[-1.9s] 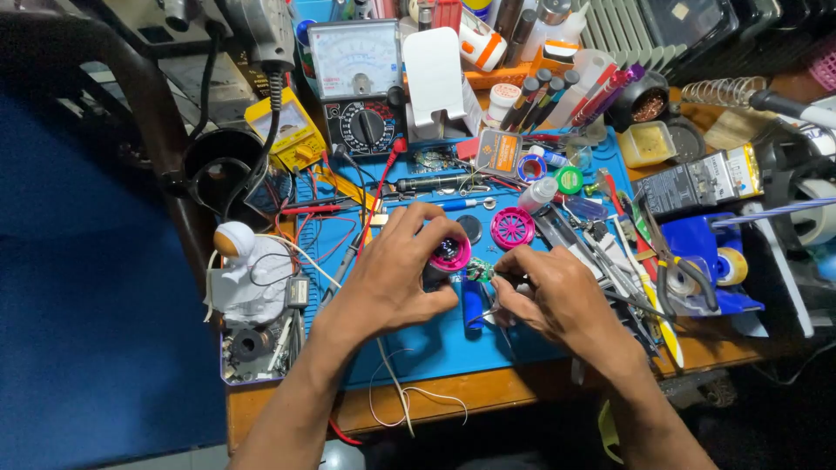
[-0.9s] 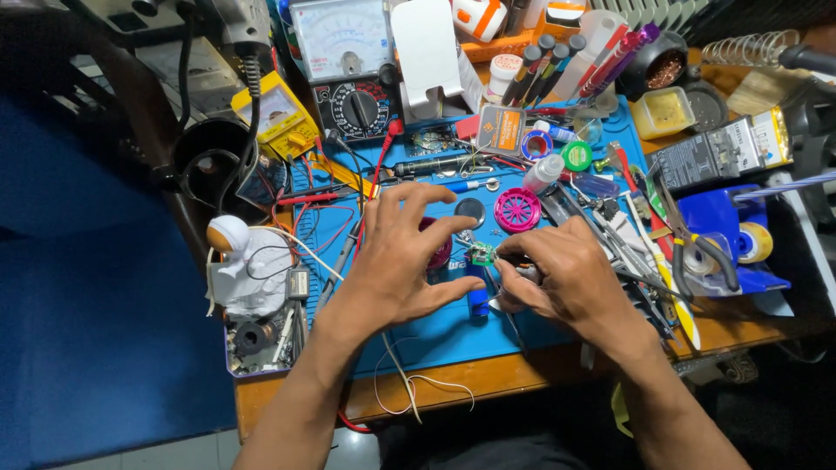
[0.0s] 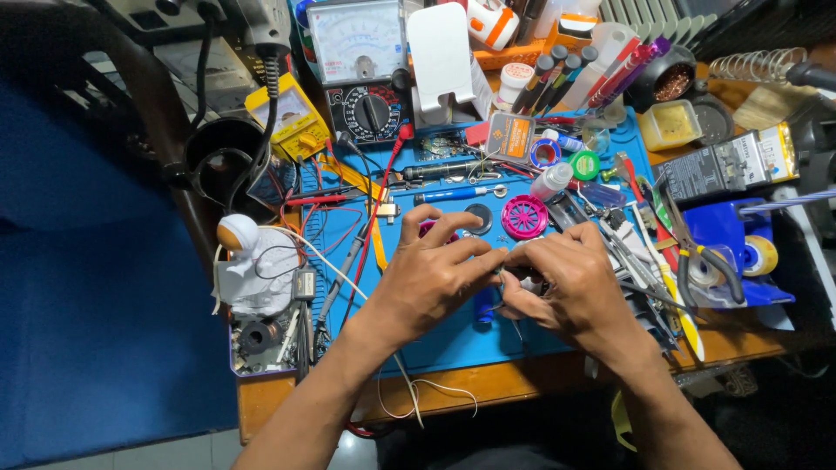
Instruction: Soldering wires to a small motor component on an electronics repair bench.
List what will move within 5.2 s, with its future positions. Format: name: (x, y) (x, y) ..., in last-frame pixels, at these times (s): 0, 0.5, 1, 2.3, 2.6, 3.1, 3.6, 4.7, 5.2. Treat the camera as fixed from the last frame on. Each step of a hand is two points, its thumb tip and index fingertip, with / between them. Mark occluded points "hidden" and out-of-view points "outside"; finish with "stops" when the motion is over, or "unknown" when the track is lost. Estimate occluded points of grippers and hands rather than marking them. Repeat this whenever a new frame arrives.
small green circuit board with wires: (491, 269) (484, 269) (477, 269) (497, 265) (493, 248) (497, 236) (498, 244) (495, 247) hidden
left hand: (503, 275)/(503, 259) (498, 279)/(498, 257) (487, 284)/(501, 247) (507, 274)/(515, 255) (495, 259)/(512, 216) (504, 247)/(503, 216) (494, 264)/(493, 233) (495, 256)/(509, 238) (488, 258)/(503, 237)
right hand: (505, 270)/(506, 265) (513, 263)/(514, 256) (562, 231)/(565, 206) (522, 272)/(511, 265) (515, 264)/(510, 261) (511, 259)/(510, 251) (515, 251)/(511, 232) (511, 260)/(507, 243) (520, 308)/(517, 285)

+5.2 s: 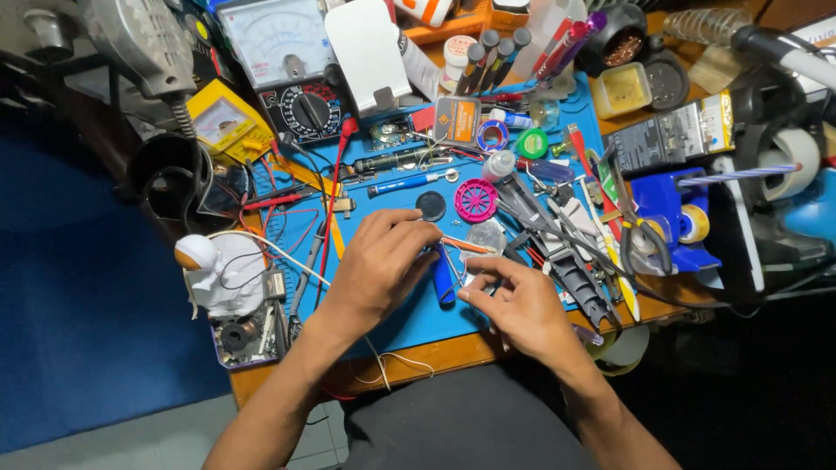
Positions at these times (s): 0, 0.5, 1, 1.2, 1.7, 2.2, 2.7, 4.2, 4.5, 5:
left hand: (434, 253)/(443, 235) (430, 250)/(435, 235) (432, 251)/(436, 235) (431, 251)/(434, 236) (434, 252)/(433, 237) (434, 252)/(430, 239) (433, 249)/(429, 237) (420, 239)/(423, 241) stops
right hand: (468, 293)/(467, 270) (457, 286)/(458, 281) (447, 249)/(449, 227) (438, 242)/(433, 233) (443, 239)/(440, 239) (447, 249)/(445, 238) (464, 251)/(460, 220) (456, 261)/(458, 258) stops

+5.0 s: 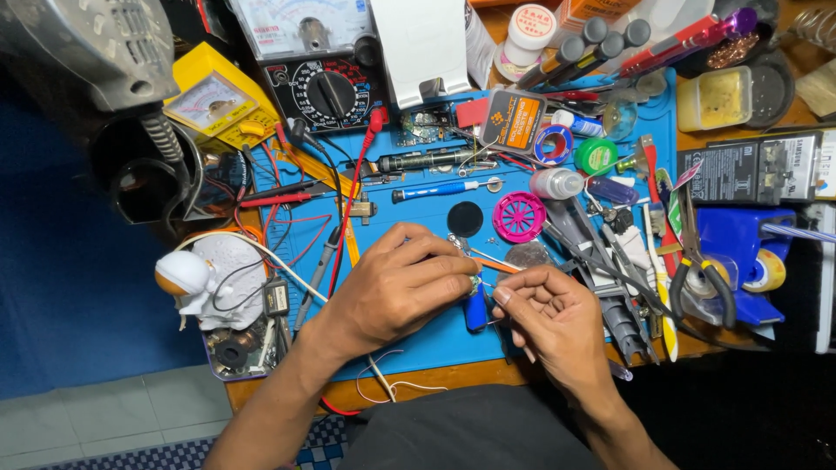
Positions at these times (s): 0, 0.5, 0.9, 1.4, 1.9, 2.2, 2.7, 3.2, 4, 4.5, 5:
left hand: (468, 289)/(466, 285) (463, 291)/(478, 282) (466, 286)/(471, 278) (465, 281)/(470, 276) (472, 281)/(468, 269) (471, 278)/(472, 265) (463, 283)/(469, 277) (463, 281)/(468, 277) (468, 287)/(473, 283) (455, 281)/(473, 277) (474, 286)/(470, 274)
right hand: (499, 290)/(499, 291) (489, 306)/(489, 275) (480, 292)/(485, 290) (478, 290)/(485, 290) (477, 290)/(483, 284) (496, 310)/(500, 299) (494, 299)/(498, 303) (496, 295)/(495, 307) (496, 296)/(496, 306) (499, 298)/(487, 293) (493, 295)/(487, 299)

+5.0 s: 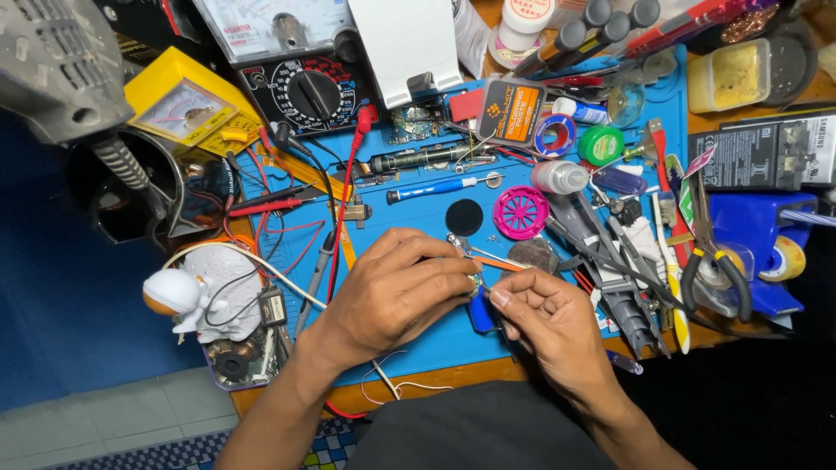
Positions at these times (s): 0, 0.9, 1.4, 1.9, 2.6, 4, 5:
pink and grey cylindrical motor housing: hidden (410, 275) (410, 275) (410, 275) (410, 275) (464, 239) (442, 249)
small green circuit board with wires: (475, 279) (461, 290) (461, 290) (466, 283) (473, 273) (461, 284) (424, 282)
left hand: (473, 293)/(468, 281) (499, 362)/(481, 315) (468, 323)/(473, 326) (456, 320)/(461, 328) (462, 311)/(465, 316) (460, 311)/(461, 317) (433, 311)/(434, 319)
right hand: (494, 296)/(489, 300) (491, 304)/(484, 309) (500, 295)/(489, 282) (484, 305)/(440, 290) (483, 291)/(487, 264) (520, 274)/(436, 201) (460, 269)/(393, 249)

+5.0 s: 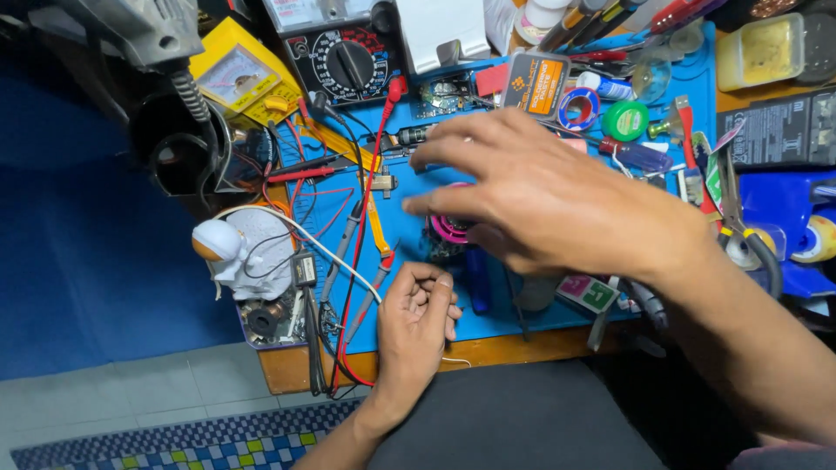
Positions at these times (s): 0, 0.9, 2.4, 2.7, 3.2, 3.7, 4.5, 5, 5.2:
pink and grey cylindrical motor housing: (453, 222) (453, 222) (453, 222) (453, 222) (453, 222) (515, 223) (522, 215) (521, 214) (515, 209)
small green circuit board with wires: (440, 251) (438, 255) (440, 257) (436, 256) (432, 254) (460, 244) (457, 212) (464, 222) (460, 225)
blue cylindrical battery: (478, 283) (478, 283) (478, 283) (478, 283) (478, 283) (478, 283) (437, 234) (450, 233) (451, 241)
left hand: (448, 279)/(448, 287) (444, 284)/(447, 291) (449, 288)/(453, 293) (448, 284)/(450, 290) (442, 286)/(443, 289) (454, 281)/(455, 277) (442, 250)/(444, 254) (461, 254)/(460, 252) (456, 257)/(456, 262)
right hand: (473, 228)/(410, 205) (546, 171)/(552, 140) (643, 37)/(671, 63) (647, 52)/outside (444, 252)/(414, 206) (500, 246)/(494, 189) (508, 246)/(509, 183) (513, 247)/(507, 184) (509, 242)/(499, 179)

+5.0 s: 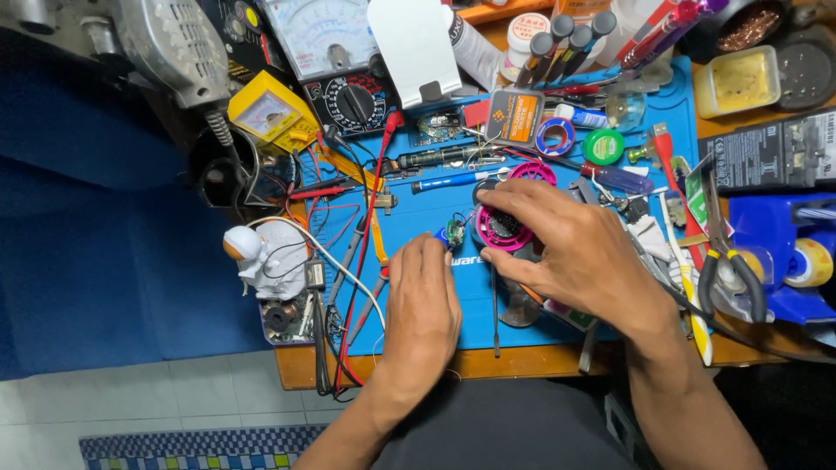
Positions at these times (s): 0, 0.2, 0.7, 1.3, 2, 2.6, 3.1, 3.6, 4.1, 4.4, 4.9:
pink and grey cylindrical motor housing: (500, 225) (493, 219) (466, 220) (466, 235) (451, 303) (453, 282) stops
small green circuit board with wires: (455, 232) (452, 235) (430, 244) (421, 257) (427, 311) (424, 303) (428, 301) (421, 299) (427, 297) (416, 296) (419, 290)
blue cylindrical battery: (440, 242) (440, 248) (430, 259) (414, 276) (414, 360) (399, 338) (405, 335) (378, 328) (382, 316) stops
left hand: (447, 259)/(448, 258) (442, 262)/(443, 267) (418, 260)/(420, 266) (398, 266)/(401, 281) (413, 305)/(407, 326) (405, 287)/(410, 303) (407, 295)/(407, 307) (391, 304)/(391, 311) (396, 304)/(396, 306) (392, 294)/(393, 297) (394, 287)/(395, 290)
right hand: (488, 252)/(480, 196) (484, 247)/(473, 190) (456, 247)/(441, 192) (444, 265)/(448, 202) (442, 322)/(408, 292) (426, 318)/(412, 286) (433, 315)/(413, 289) (417, 322)/(412, 291) (423, 321)/(414, 288) (419, 325)/(405, 281) (417, 300)/(415, 280)

